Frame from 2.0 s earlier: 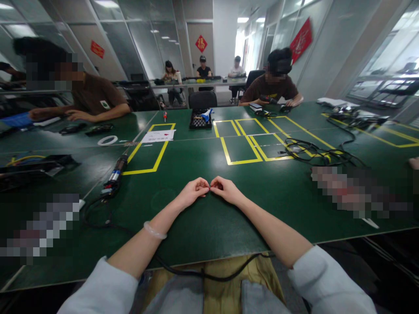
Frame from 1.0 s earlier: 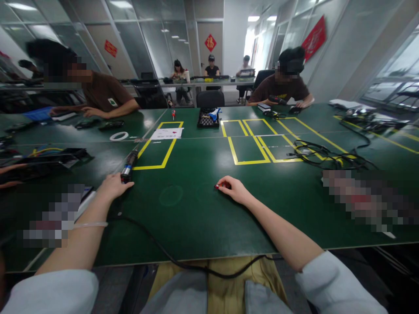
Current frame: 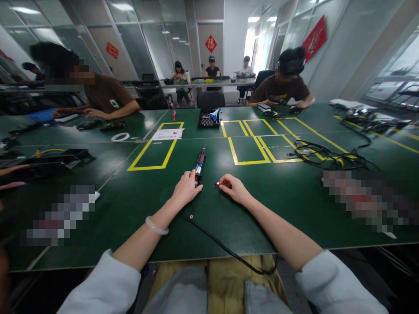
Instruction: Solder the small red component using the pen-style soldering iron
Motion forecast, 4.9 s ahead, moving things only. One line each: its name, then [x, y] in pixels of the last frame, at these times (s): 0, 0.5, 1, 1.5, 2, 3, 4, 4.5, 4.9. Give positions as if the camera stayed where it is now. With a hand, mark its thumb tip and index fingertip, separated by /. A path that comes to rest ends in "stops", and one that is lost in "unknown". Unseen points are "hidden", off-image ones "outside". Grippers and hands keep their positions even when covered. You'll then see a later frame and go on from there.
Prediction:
black corded pen-style soldering iron: [198, 169] [220, 171] [226, 169] [228, 169] [225, 167] [144, 166] [137, 167] stops
left hand: [201, 185]/[196, 172] [219, 189]/[217, 174] [222, 188]/[220, 172] [226, 183]/[221, 170] [220, 182]/[214, 168] [146, 177]/[132, 174] [177, 167]/[177, 168] [220, 184]/[222, 180] [219, 185]/[218, 185]
right hand: [220, 187]/[221, 186] [223, 186]/[223, 186] [224, 185]/[223, 185] [227, 183]/[225, 182] [231, 181]/[228, 181] [230, 183]/[228, 184] [227, 183]/[225, 184] [219, 190]/[218, 187] [219, 187]/[219, 183]

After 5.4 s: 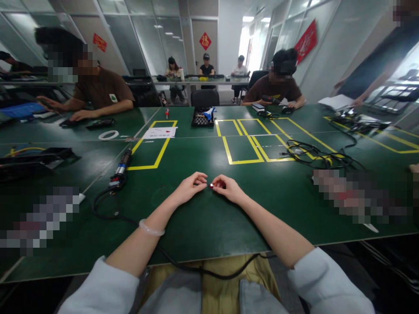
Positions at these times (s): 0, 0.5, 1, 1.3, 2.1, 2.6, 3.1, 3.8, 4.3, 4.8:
black corded pen-style soldering iron: [122, 168] [122, 169] [126, 170] [151, 170] [213, 173] [216, 172] [209, 169] [133, 165] [121, 168] [120, 167]
left hand: [206, 185]/[207, 178] [131, 180]/[118, 175] [137, 183]/[125, 176] [159, 183]/[151, 173] [212, 193]/[211, 174] [216, 189]/[213, 173] [207, 184]/[203, 168] [137, 176]/[126, 169] [126, 177]/[112, 173] [169, 168]/[169, 170]

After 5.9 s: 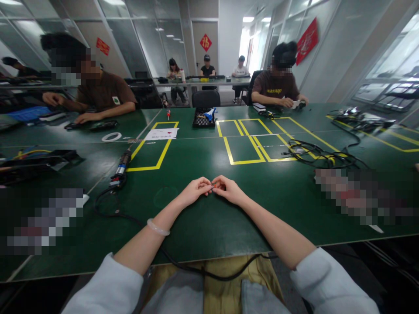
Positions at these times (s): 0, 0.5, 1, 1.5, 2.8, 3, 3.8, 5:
black corded pen-style soldering iron: [122, 168] [122, 168] [122, 168] hidden [210, 172] [211, 173] [198, 171] [121, 169]
left hand: [213, 187]/[211, 187] [213, 189]/[211, 186] [186, 181]/[187, 176] unknown

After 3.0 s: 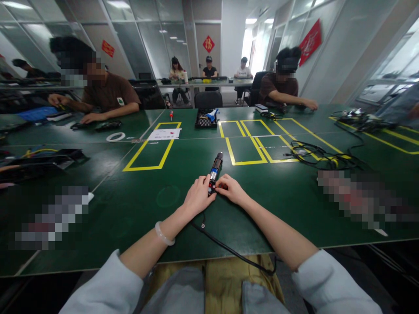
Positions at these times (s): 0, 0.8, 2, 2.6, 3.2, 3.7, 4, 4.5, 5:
black corded pen-style soldering iron: [214, 173] [201, 170] [127, 167] [122, 168] stops
left hand: [214, 193]/[212, 176] [200, 185]/[194, 171] [134, 176]/[126, 178] [215, 187]/[219, 178] [215, 187]/[214, 187] [214, 187]/[212, 186] [214, 189]/[212, 187] [194, 179]/[194, 172] [132, 182]/[120, 178]

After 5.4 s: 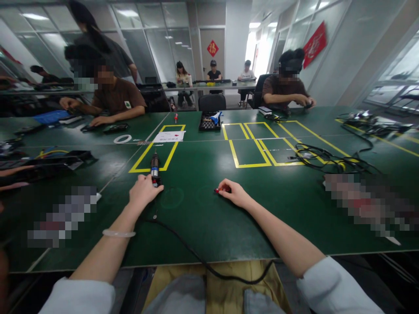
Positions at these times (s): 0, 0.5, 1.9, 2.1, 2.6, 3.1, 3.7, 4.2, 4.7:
black corded pen-style soldering iron: [155, 173] [205, 176] [217, 174] [218, 175] [219, 174] [202, 171] [146, 169] stops
left hand: [164, 185]/[154, 180] [210, 193]/[205, 179] [219, 194]/[215, 178] [218, 194]/[215, 177] [221, 190]/[214, 175] [200, 184]/[193, 171] [150, 178]/[138, 172] [145, 176]/[138, 178] [210, 180]/[212, 177]

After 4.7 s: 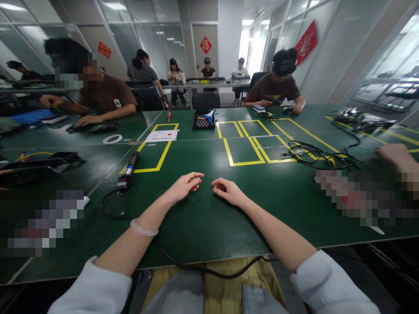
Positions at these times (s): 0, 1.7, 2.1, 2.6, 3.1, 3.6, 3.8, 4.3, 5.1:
black corded pen-style soldering iron: [129, 170] [129, 170] [144, 171] [161, 171] [208, 173] [211, 174] [212, 175] [213, 172] [143, 168]
left hand: [201, 179]/[204, 177] [177, 176]/[174, 166] unknown

